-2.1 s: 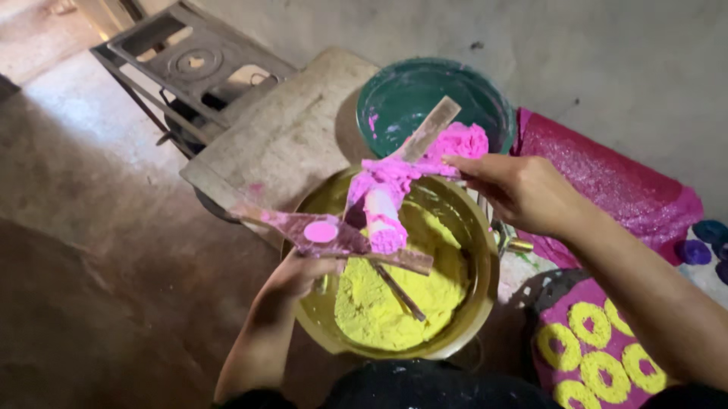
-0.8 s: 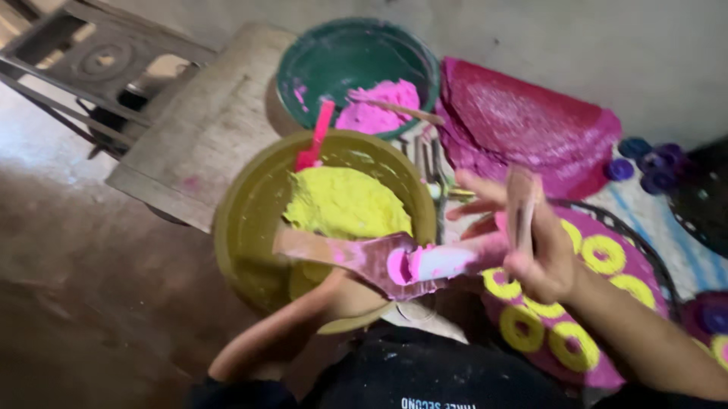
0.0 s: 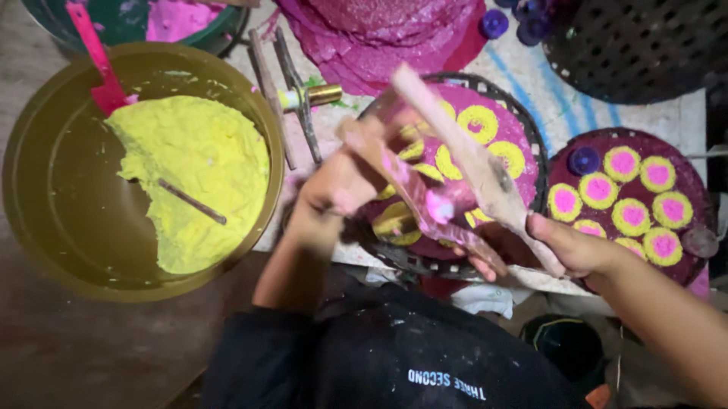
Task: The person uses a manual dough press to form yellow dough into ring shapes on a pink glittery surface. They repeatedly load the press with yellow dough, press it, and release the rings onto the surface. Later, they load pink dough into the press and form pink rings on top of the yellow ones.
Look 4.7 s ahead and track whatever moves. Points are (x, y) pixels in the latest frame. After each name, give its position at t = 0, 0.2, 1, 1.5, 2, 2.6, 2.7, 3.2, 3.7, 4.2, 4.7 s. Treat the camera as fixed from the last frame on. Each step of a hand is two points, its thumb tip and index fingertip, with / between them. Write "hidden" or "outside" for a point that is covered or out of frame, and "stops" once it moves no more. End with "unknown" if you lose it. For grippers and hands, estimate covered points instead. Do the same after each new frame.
wooden dough press with pink-stained plunger and brass nozzle: (449, 199) (460, 214) (440, 184) (414, 154) (439, 156) (468, 164) (467, 161) (505, 193) (502, 186) (563, 177) (552, 171)
left hand: (376, 208)/(426, 145) (352, 145)/(400, 111) (348, 111)/(369, 114) (325, 86)/(342, 90) (343, 81)/(362, 82) (386, 93)/(400, 98) (388, 92)/(402, 97) (429, 117)/(443, 121) (429, 109)/(447, 117) (497, 85)/(508, 104) (492, 89)/(502, 106)
right hand: (537, 217)/(470, 244) (518, 225)/(483, 262) (482, 206)/(471, 222) (453, 176)/(452, 200) (477, 179)/(453, 210) (496, 182)/(499, 220) (495, 183)/(496, 211) (543, 214)/(534, 250) (534, 210)/(529, 236) (599, 201)/(587, 241) (581, 195)/(575, 223)

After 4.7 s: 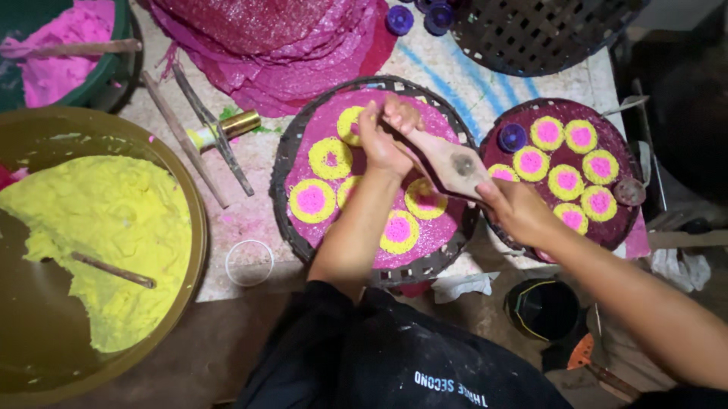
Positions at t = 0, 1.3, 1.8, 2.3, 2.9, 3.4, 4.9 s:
wooden dough press with pink-stained plunger and brass nozzle: (452, 167) (333, 128) (317, 125) (366, 97) (372, 89) (407, 56) outside
wooden spatula stick with pink dough: (82, 49) (82, 49) (82, 49) (82, 49) (82, 49) (82, 49) (42, 57)
left hand: (375, 100)/(388, 114) (238, 69)/(255, 82) (221, 66)/(240, 80) (283, 42)/(292, 56) (292, 44)/(321, 49) (340, 120)/(328, 80) outside
right hand: (483, 184)/(489, 210) (366, 142)/(380, 149) (353, 139)/(367, 151) (394, 111)/(409, 118) (399, 106)/(413, 123) (433, 95)/(429, 116) outside

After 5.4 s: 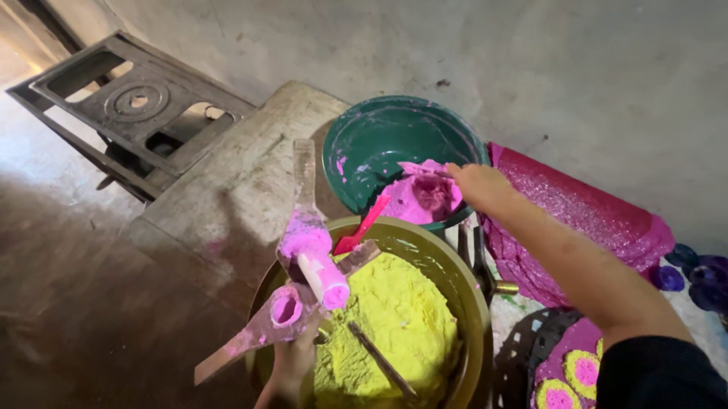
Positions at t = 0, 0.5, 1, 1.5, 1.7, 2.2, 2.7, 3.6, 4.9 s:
wooden dough press with pink-stained plunger and brass nozzle: (305, 273) (297, 267) (291, 246) (431, 311) (430, 344) (428, 352) (424, 348) (340, 266) outside
wooden spatula stick with pink dough: (438, 172) (422, 201) (478, 196) (448, 273) (438, 351) (426, 358) (421, 341) (389, 307) (477, 217)
left hand: (322, 311)/(325, 304) (315, 300)/(309, 283) (306, 272)/(303, 263) (424, 346)/(428, 326) (421, 370)/(418, 357) (419, 372)/(422, 351) (410, 365)/(407, 330) (336, 294)/(324, 257) outside
right hand: (460, 182)/(454, 175) (438, 212)/(418, 206) (503, 211)/(490, 209) (505, 337)/(485, 318) outside/(482, 391) outside/(487, 403) (486, 403)/(477, 387) (432, 351)/(415, 321) outside

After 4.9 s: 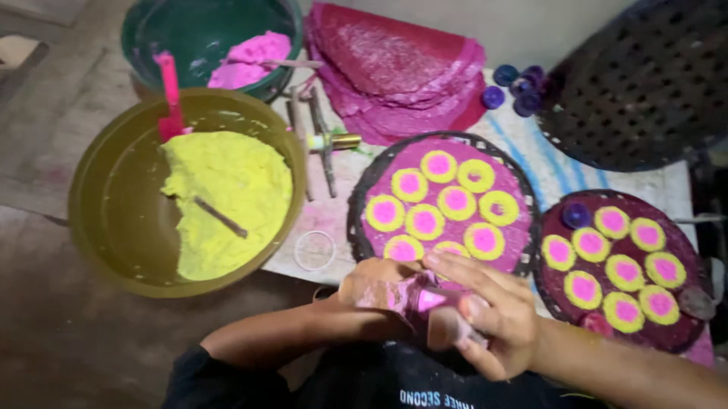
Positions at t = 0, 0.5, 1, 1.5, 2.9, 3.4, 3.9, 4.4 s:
wooden dough press with pink-stained plunger and brass nozzle: (427, 301) (534, 269) (643, 246) (587, 224) (430, 217) (474, 230) (482, 238) (541, 162)
black woven tray with pink sheet and dough rings: (446, 216) (459, 222) (454, 225) (442, 220) (431, 204) (431, 204) (431, 204) (451, 206)
left hand: (423, 305)/(432, 291) (423, 272)/(400, 223) (376, 245)/(354, 215) (354, 196)/(357, 176) (351, 161)/(364, 161) (393, 168)/(408, 163) (410, 171)/(423, 172) (362, 159)/(384, 149)
right hand: (457, 325)/(462, 289) (564, 356)/(517, 300) (602, 319)/(584, 264) (559, 287)/(550, 249) (467, 231)/(469, 272) (521, 242)/(499, 283) (518, 252)/(509, 295) (579, 211)/(546, 220)

